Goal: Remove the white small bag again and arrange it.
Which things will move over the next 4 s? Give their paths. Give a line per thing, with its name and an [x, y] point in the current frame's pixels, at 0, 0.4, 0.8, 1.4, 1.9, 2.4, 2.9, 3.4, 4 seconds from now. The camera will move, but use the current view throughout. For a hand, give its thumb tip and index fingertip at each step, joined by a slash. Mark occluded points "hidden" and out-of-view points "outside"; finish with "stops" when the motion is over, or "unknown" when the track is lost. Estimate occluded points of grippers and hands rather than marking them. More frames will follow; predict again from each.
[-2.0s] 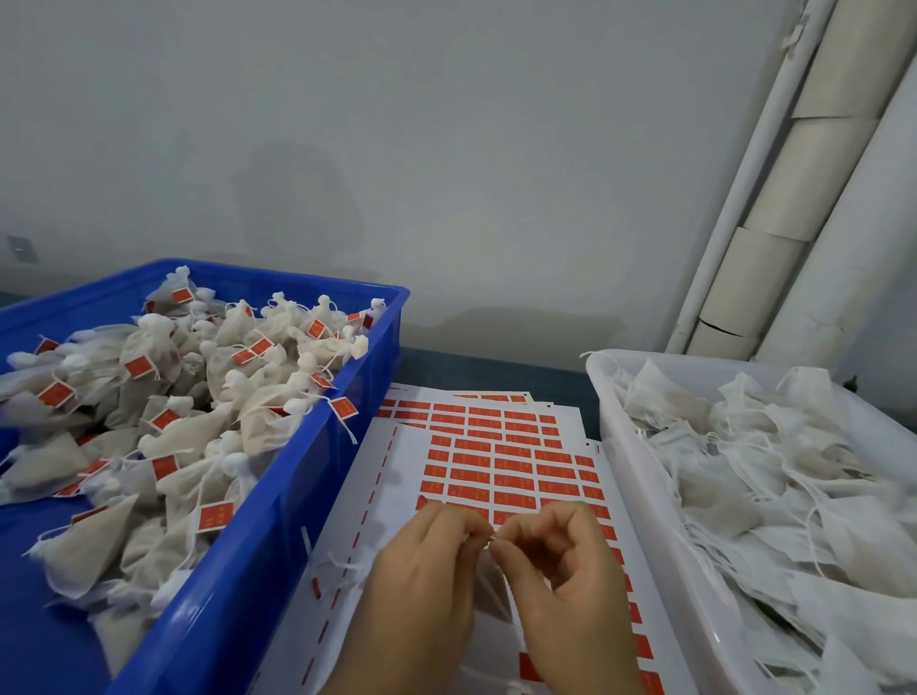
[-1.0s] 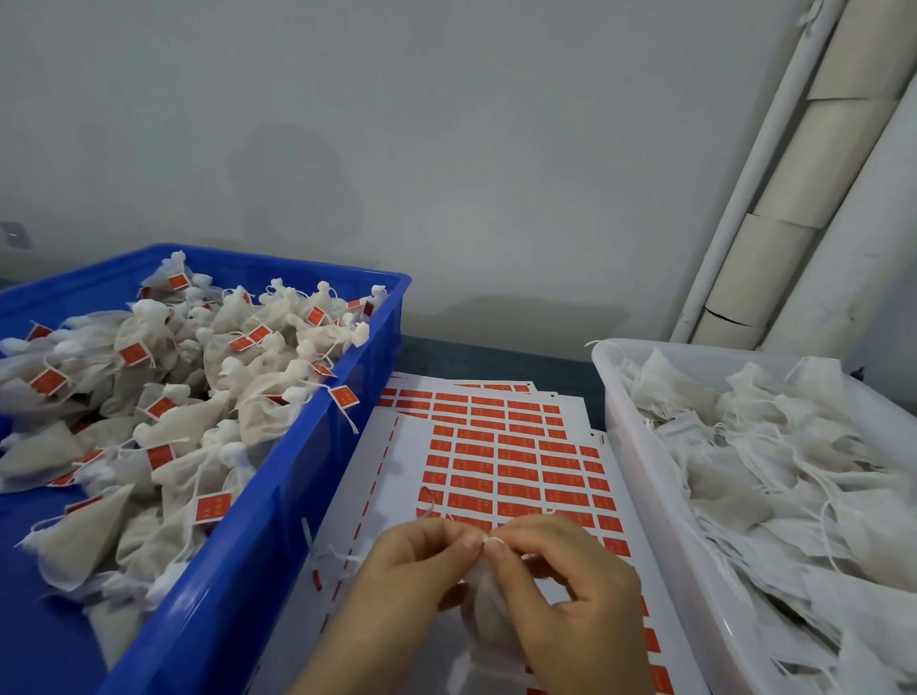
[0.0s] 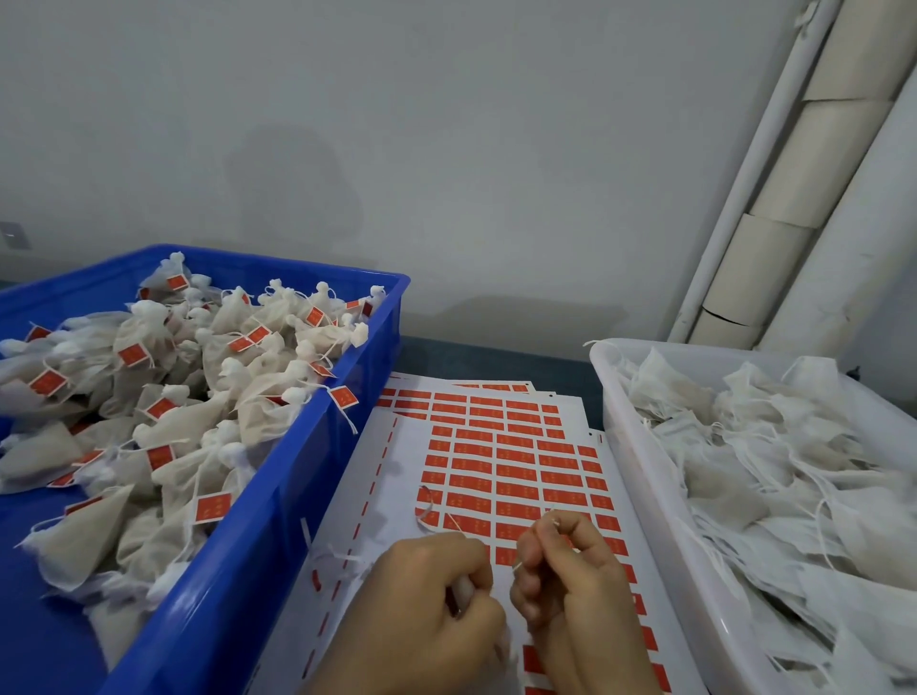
small white drawstring bag: [463, 596] [450, 577] hidden hidden hidden hidden hidden hidden hidden
left hand: [500, 569]/[493, 599] [432, 511]/[447, 525] [405, 499]/[406, 509] [436, 529]/[431, 517] [445, 573]/[448, 533] [434, 559]/[430, 513] [443, 579]/[434, 540] [446, 574]/[444, 538] [447, 548]/[450, 555]
right hand: [526, 522]/[516, 533] [522, 495]/[498, 504] [496, 455]/[484, 438] [498, 500]/[498, 509] [501, 497]/[495, 487] [451, 535]/[463, 536] [458, 521]/[467, 538] [472, 578]/[458, 584] [468, 564]/[460, 565]

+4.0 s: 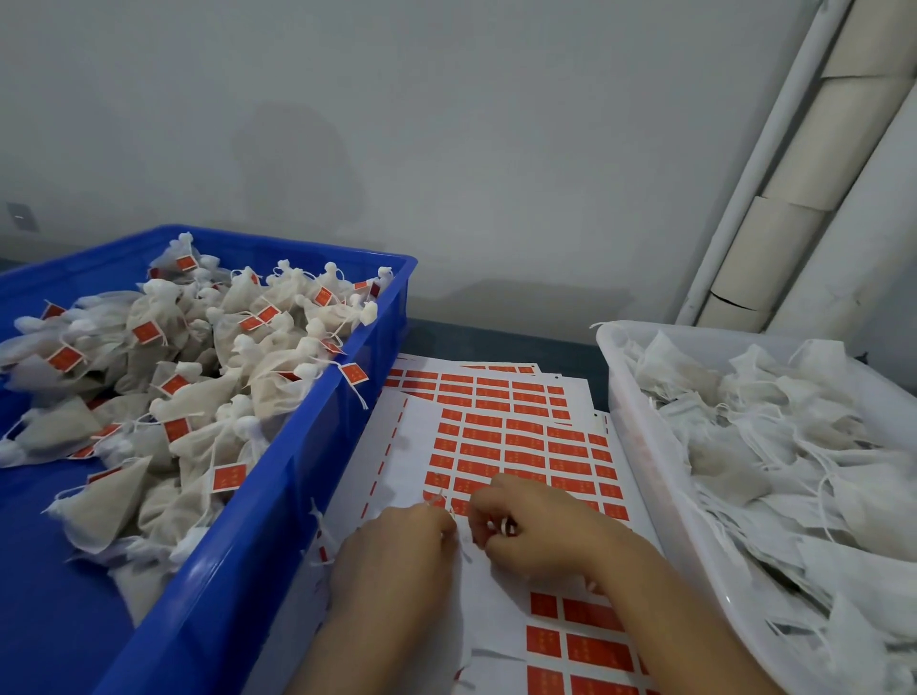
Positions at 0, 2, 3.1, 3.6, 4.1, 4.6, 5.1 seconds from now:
small white drawstring bag: hidden hidden [439, 589] [451, 585] [465, 571] [470, 569] [460, 571]
red sticker: hidden hidden [544, 467] [542, 467] [522, 483] [509, 544] [497, 567]
left hand: [455, 521]/[457, 528] [456, 521]/[459, 496] [448, 495]/[463, 489] [455, 502]/[487, 494] [474, 512]/[496, 489] [472, 513]/[475, 505] [465, 514]/[483, 497]
right hand: [475, 537]/[467, 537] [474, 495]/[483, 470] [565, 455]/[564, 455] [567, 450]/[538, 464] [524, 510]/[520, 478] [498, 517]/[471, 510] [491, 546]/[479, 541]

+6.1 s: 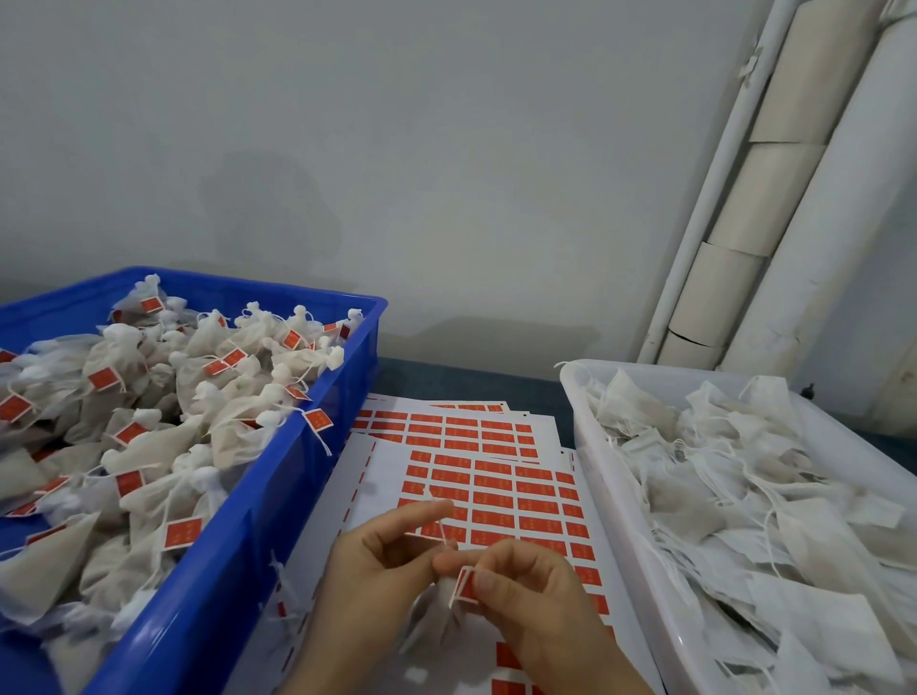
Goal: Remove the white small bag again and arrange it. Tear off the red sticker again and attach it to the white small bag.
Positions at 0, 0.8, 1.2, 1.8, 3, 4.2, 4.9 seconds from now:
small white drawstring bag: [434, 616] [439, 615] [452, 604] [444, 607] [446, 646] stops
red sticker: [466, 588] [476, 559] [485, 546] [488, 497] [465, 540] [460, 534] [453, 524]
left hand: [450, 542]/[453, 508] [452, 524]/[449, 483] [466, 518]/[459, 485] [466, 532]/[462, 488] [473, 575]/[488, 509] [468, 544]/[468, 498] [453, 538]/[439, 492]
right hand: [463, 571]/[450, 571] [480, 552]/[464, 555] [485, 533]/[466, 545] [494, 490]/[482, 484] [465, 528]/[467, 524] [457, 532]/[475, 508] [454, 530]/[485, 501]

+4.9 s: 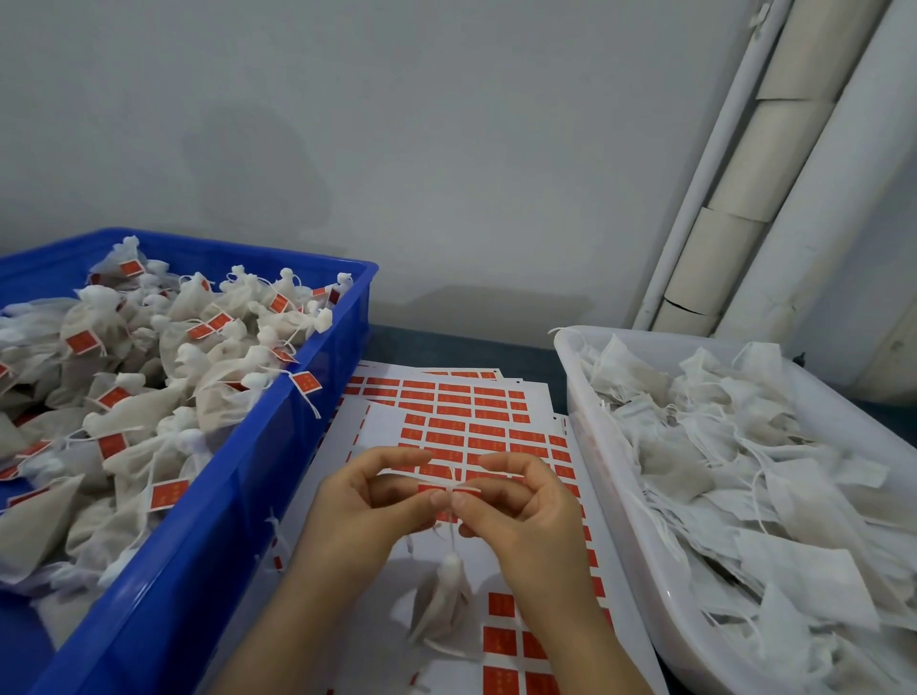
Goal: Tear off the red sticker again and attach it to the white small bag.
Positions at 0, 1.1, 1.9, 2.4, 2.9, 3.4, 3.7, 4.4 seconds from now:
small white drawstring bag: [443, 600] [436, 577] [435, 577] [438, 576] [435, 565] [434, 564] [433, 572] [427, 576]
left hand: [444, 498]/[430, 454] [446, 480]/[451, 465] [447, 479]/[454, 471] [443, 478]/[448, 463] [440, 472]/[446, 459] [442, 473]/[448, 462] [446, 475]/[452, 467] [443, 475]/[450, 470]
right hand: [446, 490]/[477, 462] [457, 477]/[469, 460] [452, 481]/[468, 468] [447, 478]/[463, 472] [452, 477]/[480, 458] stops

